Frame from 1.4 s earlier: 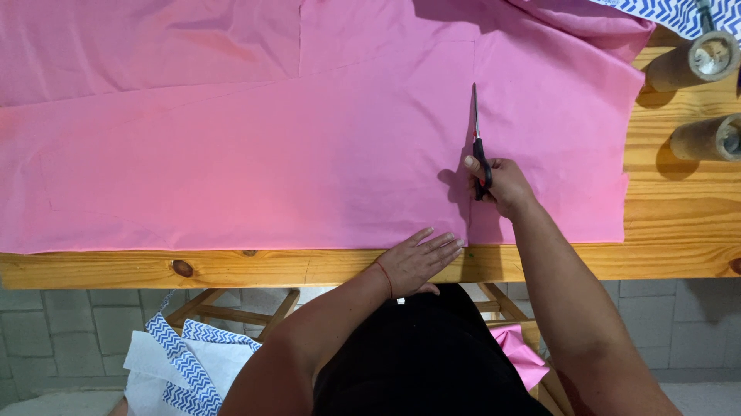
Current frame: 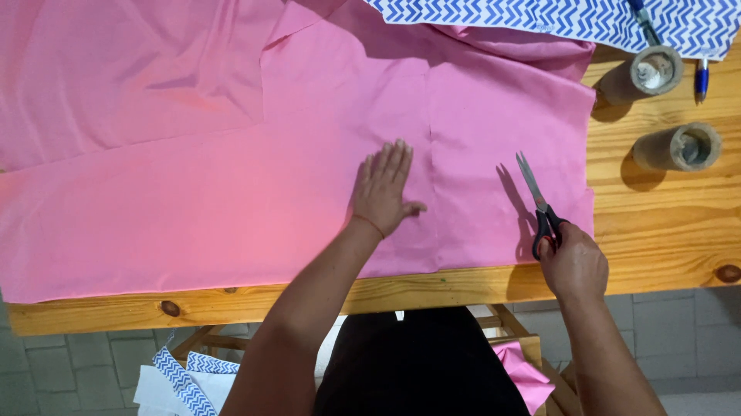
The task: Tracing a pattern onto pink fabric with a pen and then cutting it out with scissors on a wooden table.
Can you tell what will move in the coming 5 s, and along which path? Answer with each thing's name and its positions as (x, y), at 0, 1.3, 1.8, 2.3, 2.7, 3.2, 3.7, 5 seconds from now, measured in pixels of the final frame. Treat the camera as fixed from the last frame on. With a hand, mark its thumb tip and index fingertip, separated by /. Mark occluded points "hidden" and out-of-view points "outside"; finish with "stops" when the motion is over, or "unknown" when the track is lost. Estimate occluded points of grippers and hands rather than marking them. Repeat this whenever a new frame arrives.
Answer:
black and red scissors: (542, 209) (541, 218) (545, 216) (528, 217) stops
left hand: (427, 210)/(410, 150) (427, 159)/(404, 107) (426, 156)/(403, 106) (425, 161)/(405, 109) stops
right hand: (543, 243)/(559, 234) (553, 238)/(564, 229) (548, 238)/(561, 229) (598, 136)/(597, 124) (590, 132)/(578, 124) (589, 143)/(579, 138) (576, 139)/(567, 126) (561, 157)/(566, 154)

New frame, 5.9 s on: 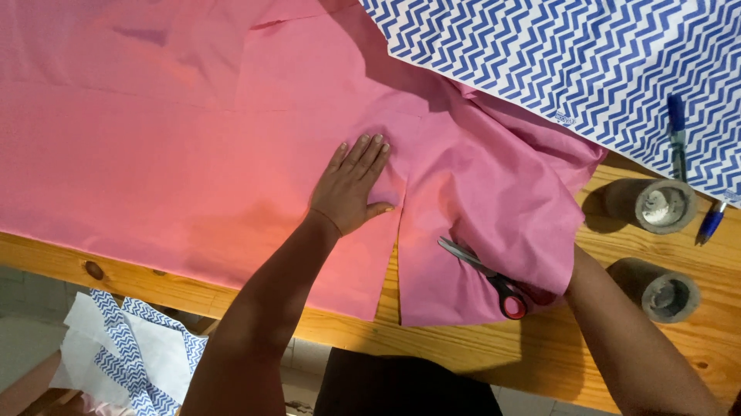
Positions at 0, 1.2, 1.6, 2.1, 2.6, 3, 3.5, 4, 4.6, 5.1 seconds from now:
black and red scissors: (492, 275) (492, 275) (492, 275) (492, 275) (492, 275) (492, 275) (492, 275) (480, 253) (500, 273) (512, 292)
left hand: (391, 211)/(388, 150) (389, 221)/(384, 154) (388, 222)/(388, 154) (388, 218)/(387, 155) (386, 226)/(381, 156) (385, 223)/(383, 154) (390, 220)/(394, 159) (392, 217)/(393, 160) (392, 218)/(393, 162) (391, 225)/(394, 161)
right hand: (518, 213)/(517, 215) (496, 197)/(495, 195) (491, 189)/(489, 187) (495, 187)/(493, 185) (490, 189)/(487, 187) (480, 147)/(476, 145) (516, 193)/(512, 190) (516, 296)/(520, 288) (514, 326)/(528, 310) (511, 356)/(518, 337)

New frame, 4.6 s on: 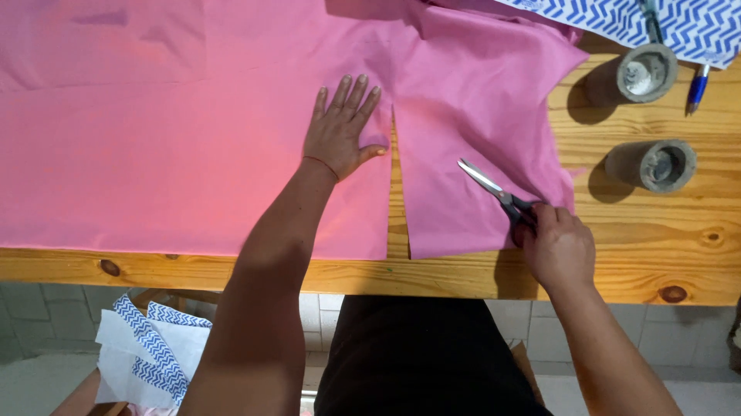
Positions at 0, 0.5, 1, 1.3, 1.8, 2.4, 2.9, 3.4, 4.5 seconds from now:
black and red scissors: (506, 200) (520, 216) (440, 150) (380, 142) (374, 142) (396, 164) (397, 187) (394, 158) (391, 136)
left hand: (387, 148)/(377, 89) (388, 157)/(378, 90) (382, 149)/(372, 91) (353, 126)/(357, 84) (337, 129)/(319, 60) (359, 176)/(369, 125) (353, 253)/(380, 193) (347, 279)/(381, 222) (343, 290)/(381, 248)
right hand: (527, 231)/(538, 212) (529, 258)/(532, 240) (394, 178)/(417, 153) (331, 158)/(361, 141) (323, 158)/(358, 145) (368, 192)/(383, 190) (379, 207)/(392, 222) (376, 177)/(389, 195) (375, 154)/(390, 174)

